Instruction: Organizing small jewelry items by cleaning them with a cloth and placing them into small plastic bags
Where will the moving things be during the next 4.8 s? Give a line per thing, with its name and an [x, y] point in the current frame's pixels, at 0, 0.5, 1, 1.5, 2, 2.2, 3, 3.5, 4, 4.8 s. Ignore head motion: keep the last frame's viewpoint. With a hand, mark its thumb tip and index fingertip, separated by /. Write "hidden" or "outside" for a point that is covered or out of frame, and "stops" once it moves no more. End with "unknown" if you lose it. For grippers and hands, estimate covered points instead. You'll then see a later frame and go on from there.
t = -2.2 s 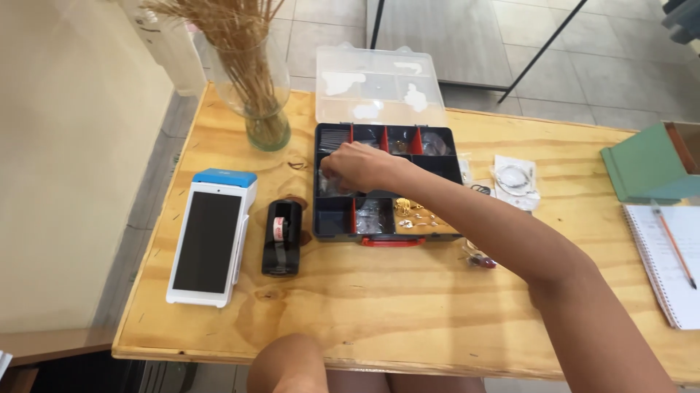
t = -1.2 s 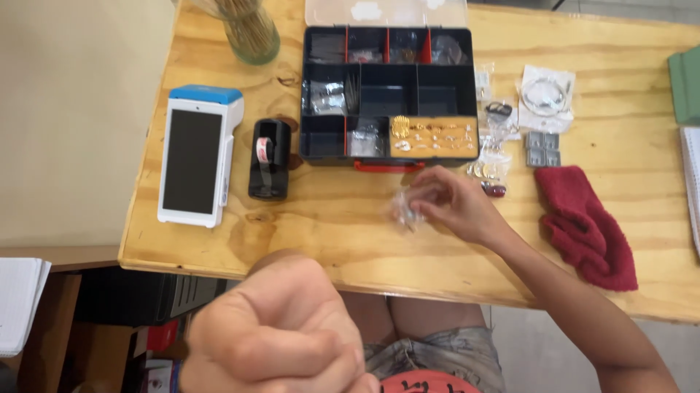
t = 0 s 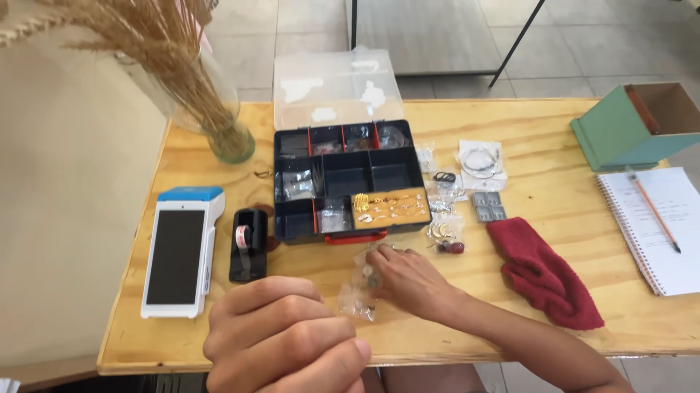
clear plastic bag for the blue charm: [370, 273] [408, 198] [428, 184] [448, 160] [421, 151] [414, 157] [426, 164] [427, 165] [431, 168] [465, 149]
light blue charm: [372, 281] [408, 206] [425, 195] [427, 184] [429, 172] [429, 168] [447, 169] [447, 171] [441, 175] hidden
left hand: [356, 372]/[363, 352] [389, 189]/[378, 184] [415, 188]/[421, 181] [427, 175]/[425, 173] [415, 166]/[408, 151] [401, 158]/[394, 164] [421, 172]/[430, 169] [423, 178]/[433, 179] [424, 177]/[427, 182] [424, 179]/[420, 171]
right hand: [376, 294]/[373, 264] [398, 223]/[420, 201] [418, 218]/[439, 180] [447, 179]/[455, 157] [432, 172]/[435, 165] [441, 164]/[422, 161] [439, 156]/[446, 154] [446, 159]/[442, 156] [450, 155]/[447, 157] [487, 128]/[482, 131]

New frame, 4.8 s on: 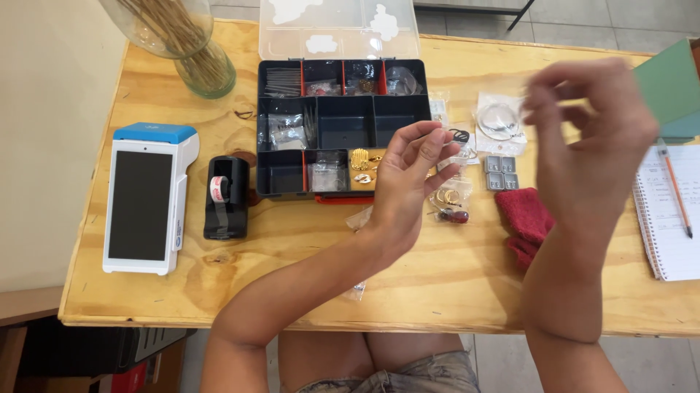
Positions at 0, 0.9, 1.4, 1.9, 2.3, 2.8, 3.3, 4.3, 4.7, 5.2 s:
clear plastic bag for the blue charm: [518, 111] [328, 131] [336, 130] stops
light blue charm: hidden hidden [484, 152] [470, 137] hidden hidden hidden [460, 149] [453, 161] [441, 181]
red cloth: [525, 226] [525, 226] [537, 240] [645, 134] [400, 178] [440, 164] [434, 171] [426, 184] [437, 198] [395, 226]
left hand: [446, 141]/[441, 130] outside [485, 172]/[490, 146] [464, 148]/[470, 123] [440, 153]/[437, 135] [464, 170]/[441, 169] [463, 168]/[445, 157] [453, 163]/[438, 140] [445, 175]/[450, 165] [408, 189]/[447, 184]
right hand: [543, 82]/[538, 87] [342, 142]/[340, 124] [524, 250]/[527, 231] [659, 179]/outside [413, 219]/[412, 225] [424, 187]/[444, 192] [491, 147]/[486, 145] [499, 159]/[510, 130] [486, 195]/[497, 192] [501, 176]/[485, 157]

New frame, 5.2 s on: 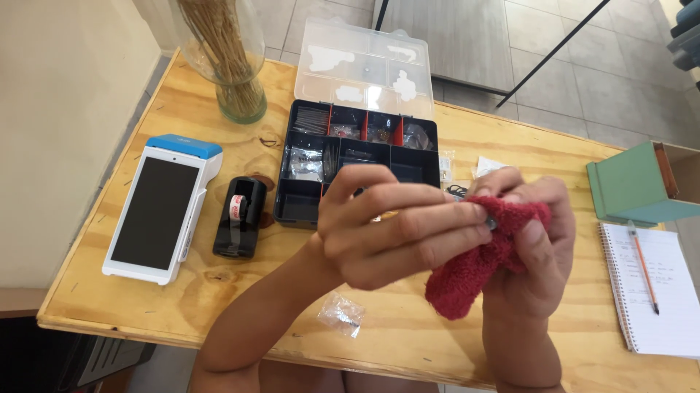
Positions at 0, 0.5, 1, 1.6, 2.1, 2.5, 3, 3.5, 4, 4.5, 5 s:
clear plastic bag for the blue charm: [359, 168] [359, 168] [359, 168] [359, 168] hidden hidden hidden [458, 202] [475, 211] [469, 191] [466, 161]
light blue charm: [490, 223] [501, 217] [492, 206] [465, 179] [441, 155] [412, 153] [374, 132] [436, 200] hidden hidden hidden
red cloth: [481, 249] [505, 216] [496, 218] [497, 230] [527, 292] [553, 311] stops
left hand: [463, 225]/[493, 226] [488, 220]/[479, 209] [484, 211]/[472, 199] [479, 203]/[472, 193] [431, 158]/[419, 146] [404, 159]/[384, 146] [360, 138]/[347, 134] [440, 215]/[448, 190] [460, 230]/[482, 198] [460, 220]/[461, 195] [462, 185]/[458, 172]
right hand: [527, 227]/[511, 210] [517, 229]/[535, 214] [515, 222]/[523, 205] [482, 232]/[498, 232] [510, 284]/[513, 278] [422, 206]/[421, 196] [352, 135]/[366, 130] [466, 191]/[478, 203] [494, 219]/[502, 220] [478, 202]/[532, 169] [452, 178]/[467, 178]

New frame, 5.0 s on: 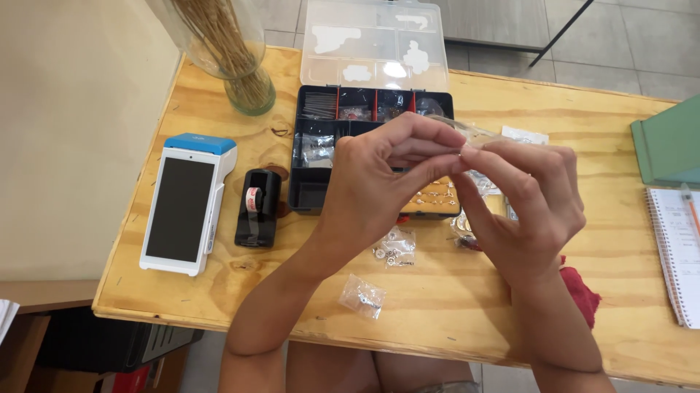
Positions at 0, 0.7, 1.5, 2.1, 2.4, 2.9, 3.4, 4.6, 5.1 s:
clear plastic bag for the blue charm: [468, 135] [452, 139] [458, 141] [497, 160] [493, 193] [491, 111] [481, 150] [601, 176] [551, 198]
light blue charm: hidden [448, 202] [469, 152] [479, 149] [484, 148] [493, 146] [484, 155] [610, 181] [555, 202]
left hand: [464, 162]/[459, 148] [443, 141]/[436, 143] [454, 140]/[458, 146] [472, 158]/[479, 161] [475, 164]/[476, 171] [481, 175]/[454, 169] [451, 148]/[436, 126] [460, 159]/[458, 159] unknown
right hand: [456, 155]/[470, 154] [450, 197]/[458, 195] [483, 139]/[463, 133] [496, 119]/[420, 165] [466, 165]/[467, 179] [510, 133]/[505, 137] [502, 161]/[539, 99] [606, 166]/[615, 159] [556, 187]/[565, 175]

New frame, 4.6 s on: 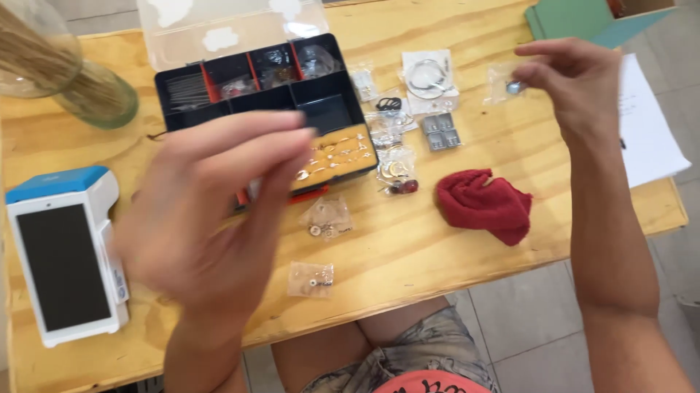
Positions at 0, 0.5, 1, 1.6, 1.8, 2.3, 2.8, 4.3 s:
clear plastic bag for the blue charm: [504, 84] [471, 118] stops
light blue charm: [513, 87] [476, 121] stops
clear plastic bag for the white pearl: [312, 279] [312, 279] [307, 256] [297, 202] [288, 161] [300, 90] [303, 93] [371, 84]
small white pearl piece: [313, 283] [313, 283] [312, 264] [309, 218] [307, 188] [315, 154] [322, 124] hidden
right hand: [507, 71]/[514, 61] [473, 104]/[478, 89] [314, 304]/[308, 248] [336, 170]/[338, 189] [346, 121]/[350, 144] [300, 123]/[324, 88] [343, 108]/[338, 82] [373, 77]/[382, 73]

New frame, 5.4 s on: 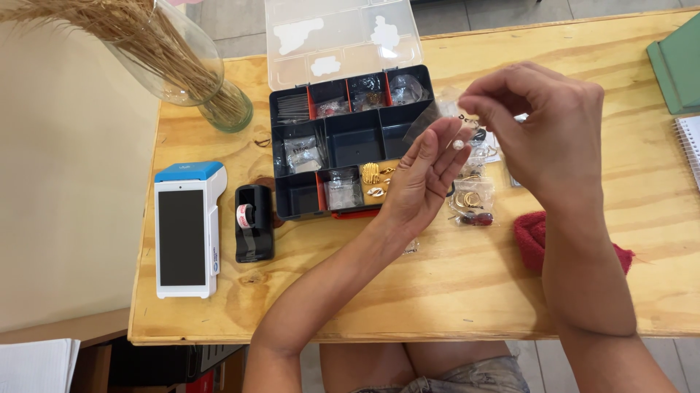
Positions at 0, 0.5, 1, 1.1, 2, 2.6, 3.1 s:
red cloth: [541, 242] [541, 242] [541, 242] [541, 242] [541, 242] [640, 232] [475, 138]
clear plastic bag for the white pearl: [440, 122] [441, 115] [448, 96] [431, 99] [337, 158] hidden hidden
small white pearl piece: [458, 144] [416, 144] [378, 144] [371, 137] [320, 79] [382, 94] [404, 123]
left hand: [430, 135]/[448, 122] [431, 133]/[451, 119] [367, 130]/[371, 116] [368, 129]/[368, 110] [306, 82]/[318, 56] [373, 105]/[377, 90] [404, 140]/[396, 123]
right hand: [460, 95]/[469, 104] [458, 93]/[466, 99] [503, 97]/[493, 91] [485, 100]/[477, 92] [442, 157]/[435, 149] [627, 223]/[657, 192] [527, 142]/[583, 74]

